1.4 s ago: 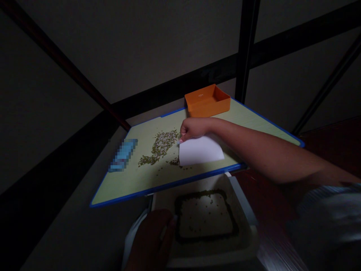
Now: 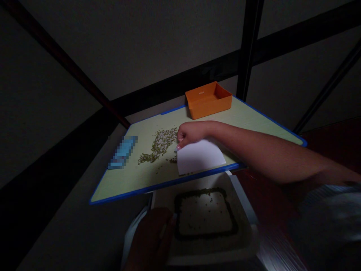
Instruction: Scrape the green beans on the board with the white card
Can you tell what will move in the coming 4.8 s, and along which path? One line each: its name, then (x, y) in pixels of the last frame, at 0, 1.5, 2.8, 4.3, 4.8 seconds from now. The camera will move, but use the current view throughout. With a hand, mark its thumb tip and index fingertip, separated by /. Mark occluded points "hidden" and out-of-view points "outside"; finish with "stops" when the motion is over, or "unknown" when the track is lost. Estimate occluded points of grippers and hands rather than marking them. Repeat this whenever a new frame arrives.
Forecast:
white card: (200, 158) (198, 160) (193, 150) (203, 139) (207, 138)
left hand: (172, 221)/(173, 219) (172, 220)/(173, 222) (171, 221)/(174, 224) (180, 222)/(176, 218) (179, 220)/(175, 220)
right hand: (177, 150)/(188, 144) (175, 151)/(187, 146) (179, 137)/(189, 137) (184, 129)/(196, 126) (188, 130)/(198, 127)

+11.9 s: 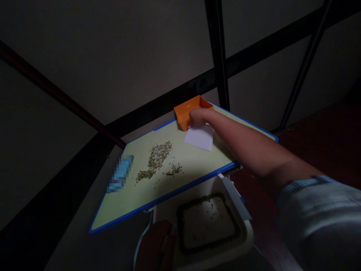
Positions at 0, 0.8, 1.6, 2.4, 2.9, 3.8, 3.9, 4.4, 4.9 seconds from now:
white card: (200, 137) (193, 129) (190, 141) (177, 168) (181, 163) (197, 141) (197, 142) (195, 145) (182, 144)
white plastic tub: (204, 222) (202, 222) (203, 225) (200, 226) (200, 226) stops
left hand: (172, 238)/(171, 227) (172, 237)/(172, 228) (174, 232)/(175, 228) (174, 231)/(177, 233) (173, 232)/(176, 237) (174, 231)/(176, 235) stops
right hand: (190, 128)/(193, 124) (184, 116)/(190, 117) (180, 127)/(185, 126) (170, 150)/(174, 155) (174, 146)/(179, 149) (182, 131)/(187, 131) (182, 134)/(187, 134) (179, 135)/(187, 136) (169, 133)/(177, 132)

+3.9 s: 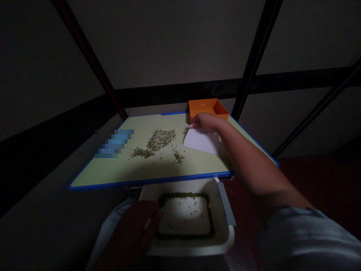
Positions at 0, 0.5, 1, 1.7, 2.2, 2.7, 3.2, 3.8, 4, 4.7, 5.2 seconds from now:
white card: (201, 141) (200, 143) (187, 137) (182, 138) (185, 143) (190, 144) (193, 147) (198, 147) (195, 144) (199, 150) (202, 152)
right hand: (190, 127)/(194, 130) (188, 127)/(196, 132) (180, 122)/(186, 124) (174, 126)/(176, 128) (173, 133)/(178, 134) (178, 138)/(181, 134) (180, 142)/(185, 137) (183, 140)/(187, 139) (180, 136)/(184, 133) (183, 142)/(187, 138) (185, 146)/(191, 143)

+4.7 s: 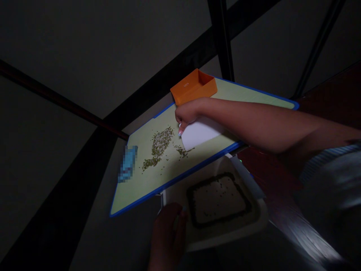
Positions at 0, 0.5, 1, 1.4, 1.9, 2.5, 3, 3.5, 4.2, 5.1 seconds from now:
white card: (200, 133) (204, 134) (205, 135) (205, 136) (206, 140) (206, 145) (206, 146) (205, 147) (202, 147) (199, 130)
left hand: (183, 212)/(185, 218) (183, 211)/(185, 219) (182, 211)/(184, 220) (183, 211)/(185, 218) (182, 212)/(185, 217) (182, 212)/(184, 217) (182, 212)/(185, 219) (182, 211)/(185, 217) (183, 211)/(186, 218) (182, 214)/(183, 209)
right hand: (180, 135)/(184, 128) (183, 137)/(189, 130) (184, 139)/(190, 132) (185, 140)/(190, 133) (184, 144)/(190, 137) (185, 149)/(189, 140) (171, 141)/(180, 136) (183, 152)/(189, 143) (178, 152)/(183, 142) (179, 129)/(186, 123)

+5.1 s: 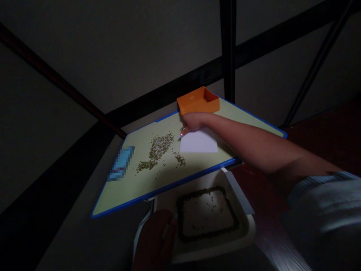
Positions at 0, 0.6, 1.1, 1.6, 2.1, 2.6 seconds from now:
white card: (199, 142) (194, 148) (195, 150) (199, 139) (201, 141) (199, 138)
left hand: (174, 222)/(174, 218) (172, 224)/(174, 222) (172, 220)/(175, 226) (173, 220)/(175, 225) (172, 225)/(174, 226) (172, 223)/(175, 223)
right hand: (181, 137)/(188, 132) (174, 146)/(182, 141) (174, 147)/(183, 144) (180, 133)/(188, 129) (182, 136)/(187, 133) (182, 130)/(188, 127)

